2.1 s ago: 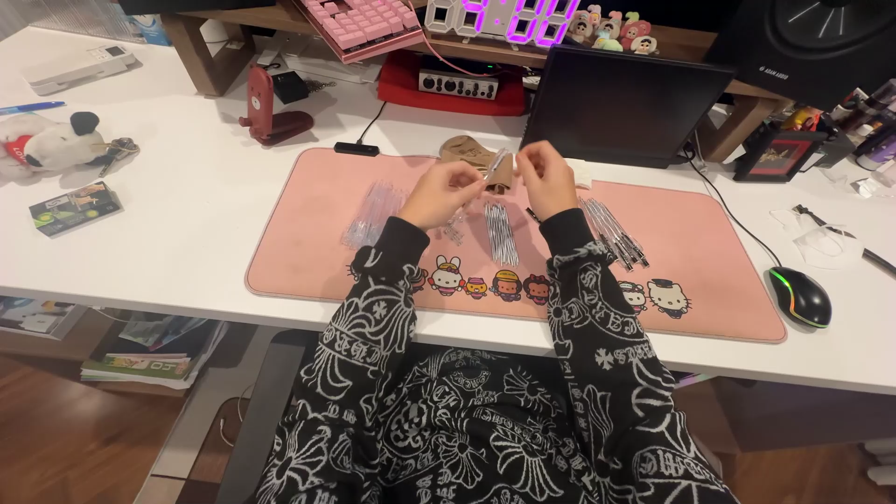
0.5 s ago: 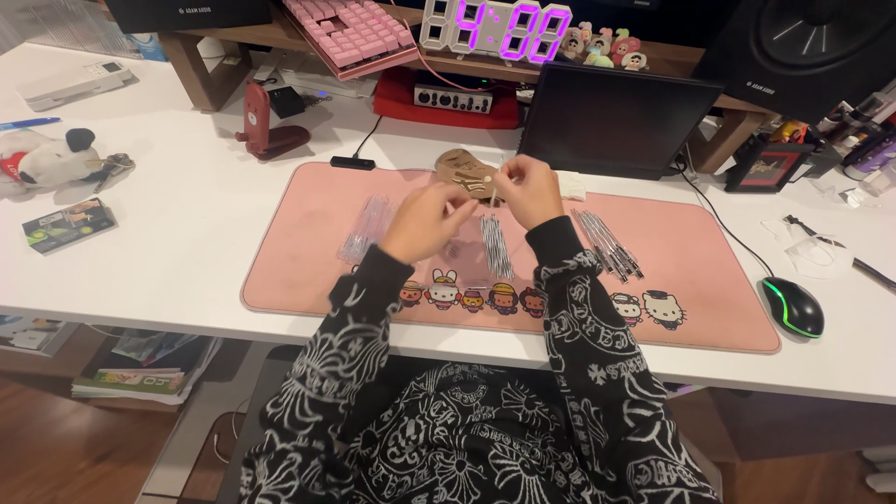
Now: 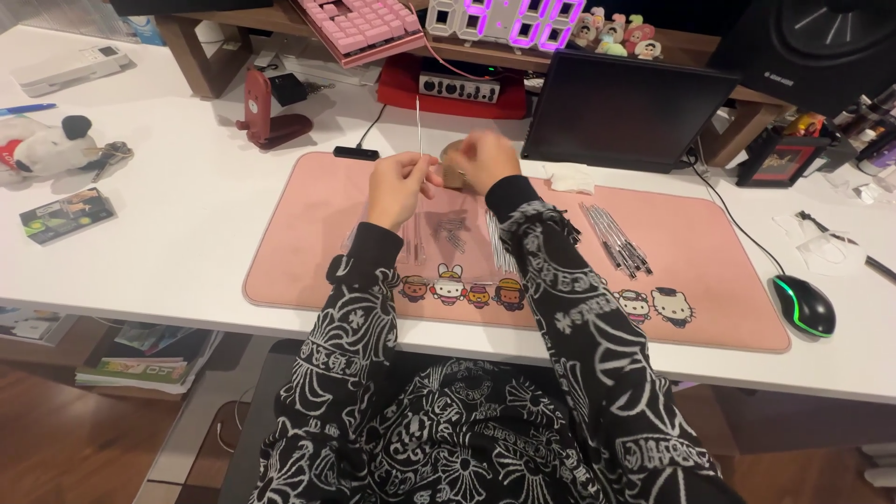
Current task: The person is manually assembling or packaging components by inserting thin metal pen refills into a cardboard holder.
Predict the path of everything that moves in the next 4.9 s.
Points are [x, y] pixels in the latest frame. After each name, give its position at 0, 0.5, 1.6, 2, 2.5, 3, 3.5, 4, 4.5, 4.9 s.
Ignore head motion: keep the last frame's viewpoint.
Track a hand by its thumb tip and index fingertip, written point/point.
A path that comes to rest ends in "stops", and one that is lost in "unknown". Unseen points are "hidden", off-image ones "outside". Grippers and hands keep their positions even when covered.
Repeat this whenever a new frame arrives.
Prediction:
brown cloth: [455, 165] [468, 161] [481, 162] [480, 161] [479, 159] [486, 157] [495, 159] [488, 165] [479, 168] [477, 169]
thin white pen refill: [419, 132] [438, 125] [495, 143] [497, 143] [495, 140] [487, 161] [491, 165] [482, 157] [458, 144] [448, 145]
left hand: [427, 160]/[439, 162] [446, 159]/[444, 163] [483, 175]/[481, 186] [479, 175]/[481, 184] [480, 173]/[480, 181] [485, 180]/[483, 184] [486, 178]/[485, 185] [465, 160]/[465, 165] [446, 140]/[448, 138] [464, 149]/[464, 147]
right hand: [451, 155]/[461, 152] [482, 144]/[484, 136] [489, 149]/[483, 148] [488, 149]/[483, 149] [484, 151]/[480, 149] [495, 146]/[491, 143] [507, 142]/[502, 139] [510, 141]/[504, 140] [485, 156]/[487, 152] [479, 161]/[482, 156]

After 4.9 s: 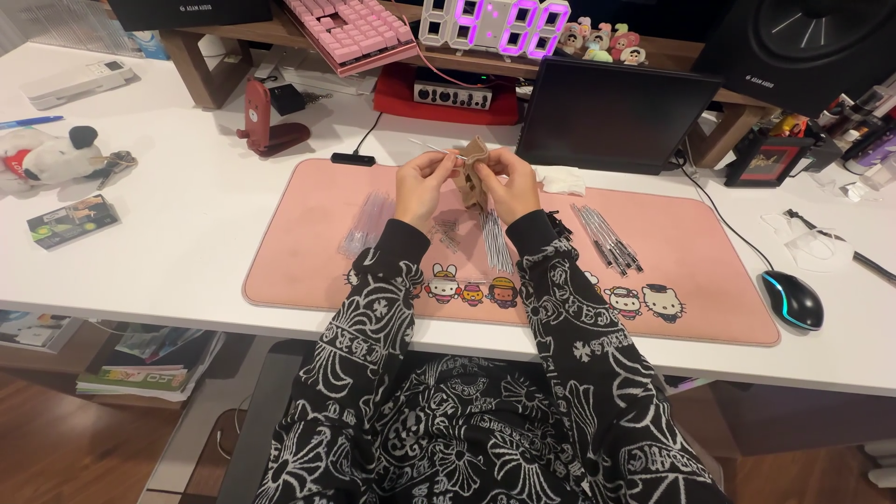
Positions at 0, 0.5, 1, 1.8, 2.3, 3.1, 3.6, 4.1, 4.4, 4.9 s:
brown cloth: [470, 172] [476, 172] [477, 166] [480, 163] [474, 164] [497, 166] [471, 167] stops
thin white pen refill: [442, 150] [455, 142] [487, 156] [480, 171] [484, 156] [473, 149] [491, 161] [500, 166] [513, 169] [519, 169]
left hand: [458, 153]/[458, 151] [464, 159]/[465, 163] [476, 183]/[477, 182] [478, 182]/[477, 181] [476, 180]/[477, 180] [464, 172]/[465, 170] [478, 182]/[482, 180] [488, 195]/[491, 191] [497, 226]/[489, 226] [477, 293]/[475, 275]
right hand: [473, 165]/[475, 160] [485, 154]/[485, 149] [484, 155]/[481, 153] [494, 149]/[492, 147] [480, 158]/[480, 153] [525, 138]/[527, 130] [500, 151]/[497, 146] [509, 149]/[499, 151] [531, 143]/[522, 136] [536, 142]/[531, 136]

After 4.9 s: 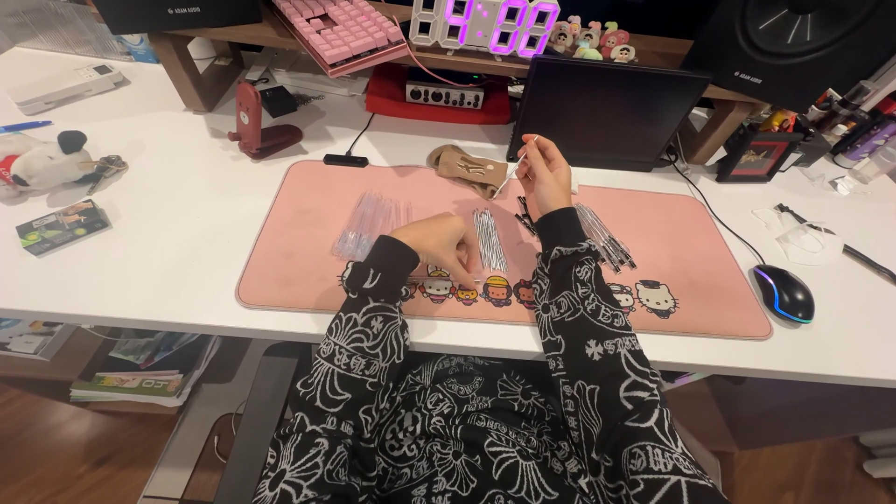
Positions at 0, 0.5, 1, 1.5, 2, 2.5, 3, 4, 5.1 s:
clear pen barrel: [466, 279] [462, 264] [469, 228] [469, 232] [470, 228] [468, 218] [463, 215] [462, 211] [464, 283]
thin white pen refill: [514, 168] [526, 160] [525, 161] [514, 166] [497, 176] [475, 198] [464, 211] [462, 211] [464, 283]
left hand: [473, 293]/[471, 275] [482, 260]/[483, 259] [480, 204]/[484, 214] [483, 208]/[490, 215] [483, 204]/[490, 210] [477, 192]/[483, 196] [472, 186]/[479, 189] [469, 179]/[471, 181] [476, 291]/[479, 272]
right hand: [530, 141]/[525, 135] [539, 139]/[539, 126] [547, 136]/[553, 125] [538, 138]/[543, 126] [512, 146]/[518, 133] [486, 164]/[485, 153] [483, 164]/[478, 160] [474, 171]/[467, 158] [522, 225]/[528, 224]

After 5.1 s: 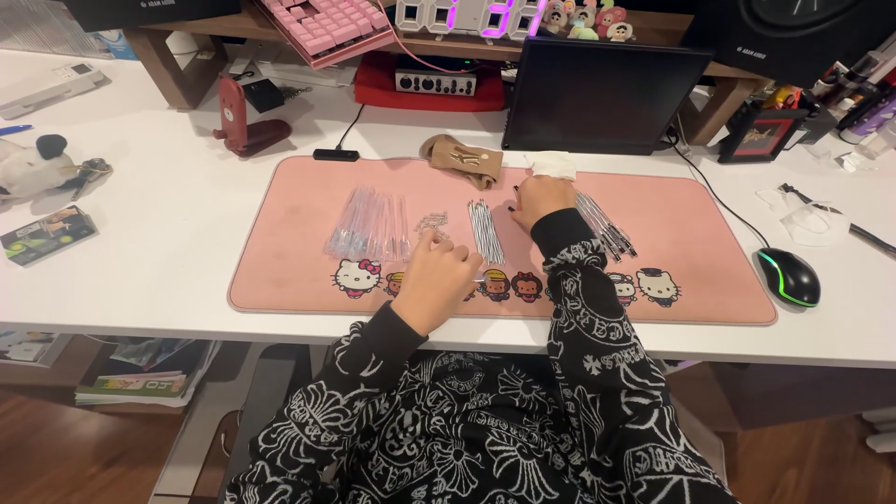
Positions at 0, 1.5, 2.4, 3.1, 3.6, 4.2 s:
brown cloth: [463, 160] [435, 151] [458, 153] [461, 163] stops
black pen clicker piece: [517, 207] [417, 126] hidden [457, 155] stops
left hand: [472, 284]/[474, 264] [413, 139]/[422, 144] [469, 174]/[471, 172] [458, 165]/[459, 155] [448, 160]/[450, 152] [454, 158]/[449, 151]
right hand: [517, 215]/[523, 213] [451, 160]/[456, 153] [468, 156]/[466, 148] [460, 158]/[461, 153] stops

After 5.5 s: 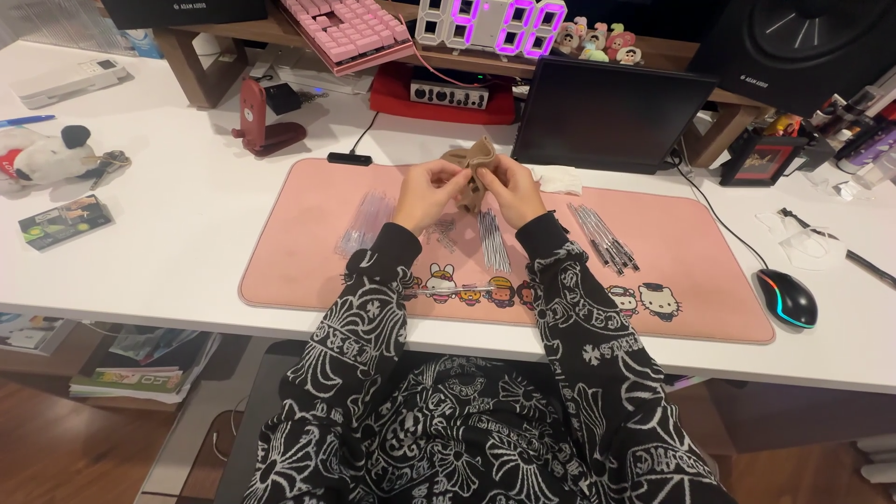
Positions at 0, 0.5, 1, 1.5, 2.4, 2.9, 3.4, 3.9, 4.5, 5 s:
brown cloth: [475, 171] [476, 169] [479, 168] [477, 168] [478, 168] [477, 166] [476, 167] [472, 169] [492, 163] [473, 168]
black pen clicker piece: [469, 172] [471, 173] [471, 172] [472, 171] [472, 172] [470, 167] [470, 168] [464, 161] [449, 142] [472, 166]
left hand: [474, 174]/[469, 171] [465, 173]/[469, 191] [464, 169]/[473, 189] [471, 174]/[471, 181] [465, 172]/[472, 186] [464, 166]/[473, 185] [467, 171]/[470, 175] [458, 158]/[463, 164] [436, 144]/[441, 148] [464, 170]/[468, 170]
right hand: [475, 169]/[472, 164] [481, 166]/[480, 163] [481, 164]/[480, 163] [480, 163]/[479, 158] [487, 160]/[483, 154] [485, 160]/[481, 154] [483, 161]/[481, 155] [484, 158]/[482, 154] [539, 138]/[535, 133] [485, 162]/[479, 150]

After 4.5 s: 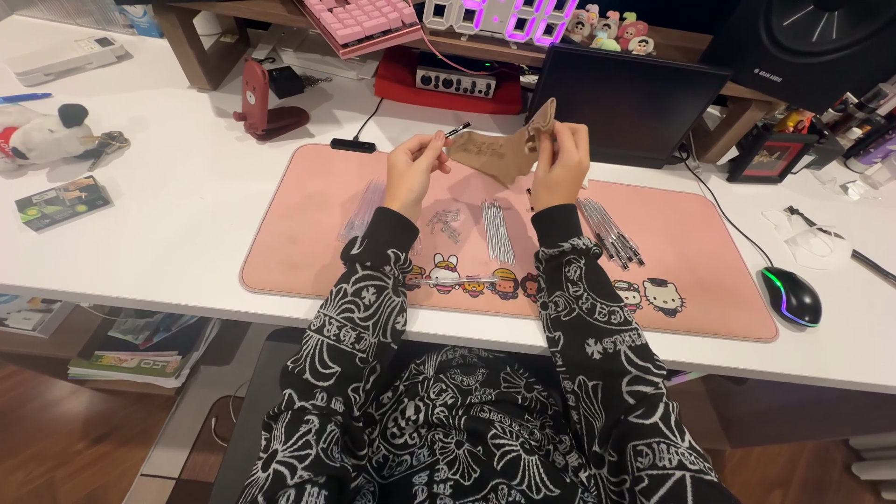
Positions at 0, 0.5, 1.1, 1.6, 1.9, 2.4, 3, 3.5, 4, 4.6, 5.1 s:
brown cloth: [501, 153] [482, 157] stops
clear pen barrel: [459, 279] [459, 279] [462, 278] [463, 265] [475, 208] [477, 209] [477, 208] [478, 206] [473, 204] [461, 203] [461, 201]
thin white pen refill: [459, 279] [459, 279] [462, 278] [470, 235] [475, 208] [477, 209] [477, 208] [478, 206] [473, 204] [461, 203] [461, 201]
black pen clicker piece: [456, 130] [479, 156] [508, 158] [508, 158] [509, 152] [513, 149] [506, 153] [510, 152] [505, 153] [502, 156] [491, 162]
left hand: [443, 132]/[448, 137] [471, 160]/[475, 160] [478, 290]/[482, 271] [488, 269]/[489, 267] [487, 186]/[495, 196] [489, 187]/[500, 198] [488, 185]/[497, 194] [487, 182]/[496, 191] [485, 179]/[497, 187] [481, 176]/[493, 184] [481, 173]/[492, 176]
right hand: [548, 129]/[544, 123] [492, 151]/[487, 139] [520, 140]/[517, 136] [520, 139]/[515, 132] [522, 136]/[520, 126] [525, 136]/[523, 125] [513, 141]/[511, 130] [521, 138]/[519, 128] [515, 140]/[514, 133] [515, 143]/[512, 139] [497, 150]/[495, 146]

